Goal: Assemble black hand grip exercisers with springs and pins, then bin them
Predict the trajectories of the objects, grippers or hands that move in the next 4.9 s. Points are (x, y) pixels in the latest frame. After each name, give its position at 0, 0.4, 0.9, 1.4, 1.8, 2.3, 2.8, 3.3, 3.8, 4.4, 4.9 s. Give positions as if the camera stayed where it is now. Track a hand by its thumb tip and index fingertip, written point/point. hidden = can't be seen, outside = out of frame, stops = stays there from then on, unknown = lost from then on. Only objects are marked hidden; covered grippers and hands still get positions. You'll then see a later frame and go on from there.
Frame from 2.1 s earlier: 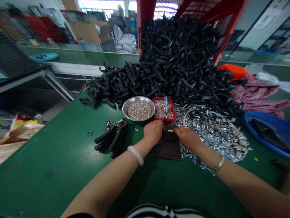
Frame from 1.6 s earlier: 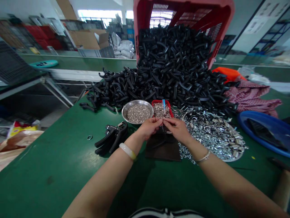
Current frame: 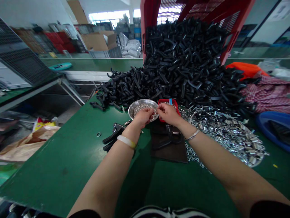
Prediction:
small metal pin: (158, 108) (161, 117) (168, 118) (166, 118) (171, 120) (172, 124) (166, 127) hidden hidden hidden hidden
left hand: (154, 109)/(154, 113) (149, 110)/(149, 110) (167, 119)/(167, 121) (167, 118)/(166, 120) (171, 118)/(169, 121) (172, 124)/(170, 126) (163, 128)/(165, 128) (162, 129)/(162, 128) (170, 131)/(171, 131) (170, 132)/(171, 132) (171, 134)/(170, 135)
right hand: (157, 112)/(157, 111) (163, 117)/(161, 116) (169, 117)/(169, 114) (170, 124)/(165, 115) (173, 121)/(171, 120) (173, 125)/(172, 125) (173, 134)/(170, 134) (173, 136)/(171, 136) (176, 145)/(170, 136) stops

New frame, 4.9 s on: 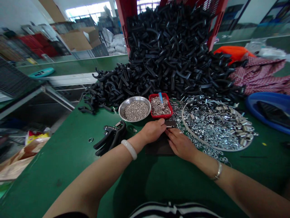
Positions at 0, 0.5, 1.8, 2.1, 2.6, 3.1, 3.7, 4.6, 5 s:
blue-handled pick tool: (161, 99) (161, 99) (161, 99) (161, 99) (161, 99) (161, 99) (178, 102) (163, 119) (168, 115)
left hand: (163, 129)/(163, 129) (163, 127)/(164, 128) (163, 128)/(163, 128) (163, 129)/(164, 128) (162, 128)/(163, 129) (160, 123)/(161, 123) (159, 121)/(160, 120) stops
right hand: (170, 140)/(163, 130) (170, 139)/(164, 131) (170, 140)/(164, 131) (170, 140)/(164, 131) (170, 139)/(164, 131) (167, 111)/(167, 104) (172, 104)/(174, 100) (162, 122)/(160, 116) (163, 120)/(164, 113)

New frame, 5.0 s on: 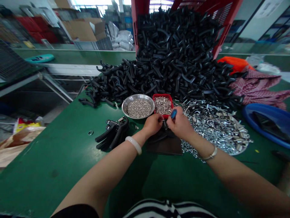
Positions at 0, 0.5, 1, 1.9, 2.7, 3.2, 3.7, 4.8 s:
blue-handled pick tool: (173, 115) (178, 98) (177, 107) (177, 107) (177, 107) (177, 107) (177, 107) (172, 99)
left hand: (161, 122)/(163, 121) (163, 122)/(164, 121) (164, 125)/(165, 125) (166, 128)/(173, 123) (166, 131)/(177, 126) (165, 128)/(173, 120) (166, 127)/(176, 118) (161, 121)/(164, 118)
right hand: (167, 119)/(169, 112) (174, 99)/(178, 94) (176, 127)/(175, 118) (176, 139)/(173, 132) (176, 139)/(173, 132) (176, 139)/(173, 132) (176, 139)/(173, 132) (169, 101)/(171, 100)

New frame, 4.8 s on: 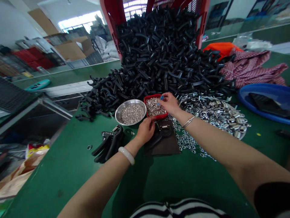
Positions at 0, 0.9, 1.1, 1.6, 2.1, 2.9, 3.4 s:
blue-handled pick tool: (161, 99) (163, 118) (166, 114) (157, 114) (167, 94) (168, 112) (168, 112)
left hand: (153, 123)/(156, 119) (154, 125)/(156, 122) (154, 125)/(156, 122) (153, 125)/(155, 124) (154, 124)/(156, 122) (157, 128)/(160, 119) (158, 128)/(163, 119)
right hand: (158, 101)/(160, 99) (158, 121)/(161, 118) (159, 117)/(162, 115) (152, 120)/(154, 116) (162, 95)/(163, 94) (168, 137)/(165, 134) (168, 138)/(166, 135)

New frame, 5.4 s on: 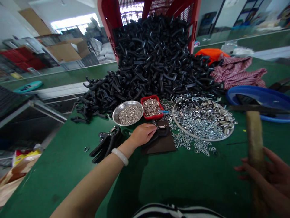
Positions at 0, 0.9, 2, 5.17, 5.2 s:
wooden-handled hammer: (256, 148) (184, 137) (175, 139) (262, 148) (262, 148)
left hand: (155, 132)/(158, 129) (158, 138)/(158, 129) (149, 131)/(150, 128) (140, 76)/(139, 77) (139, 74)/(138, 75)
right hand: (249, 170)/(259, 151) (206, 158)/(195, 142) (199, 156)/(188, 142) (223, 123)/(219, 114) (219, 121)/(215, 113)

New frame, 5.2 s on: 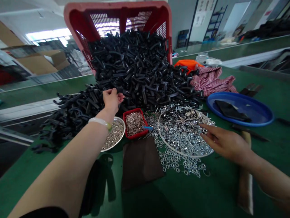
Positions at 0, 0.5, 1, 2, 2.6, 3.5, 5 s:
black plastic grip handle: (117, 92) (143, 148) (150, 139) (166, 124) (153, 141) (154, 161) (140, 159)
metal coil spring: hidden (179, 114) (165, 127) (191, 132) (165, 135) (160, 135) hidden
left hand: (115, 88)/(115, 89) (138, 160)/(140, 149) (152, 146)/(151, 141) (173, 130)/(171, 130) (164, 142)/(162, 141) (154, 140)/(158, 142) (137, 141)/(143, 150)
right hand: (204, 135)/(199, 125) (178, 116)/(178, 114) (165, 130)/(167, 128) (193, 131)/(193, 130) (167, 135)/(168, 131) (161, 137)/(160, 129) (155, 135)/(156, 136)

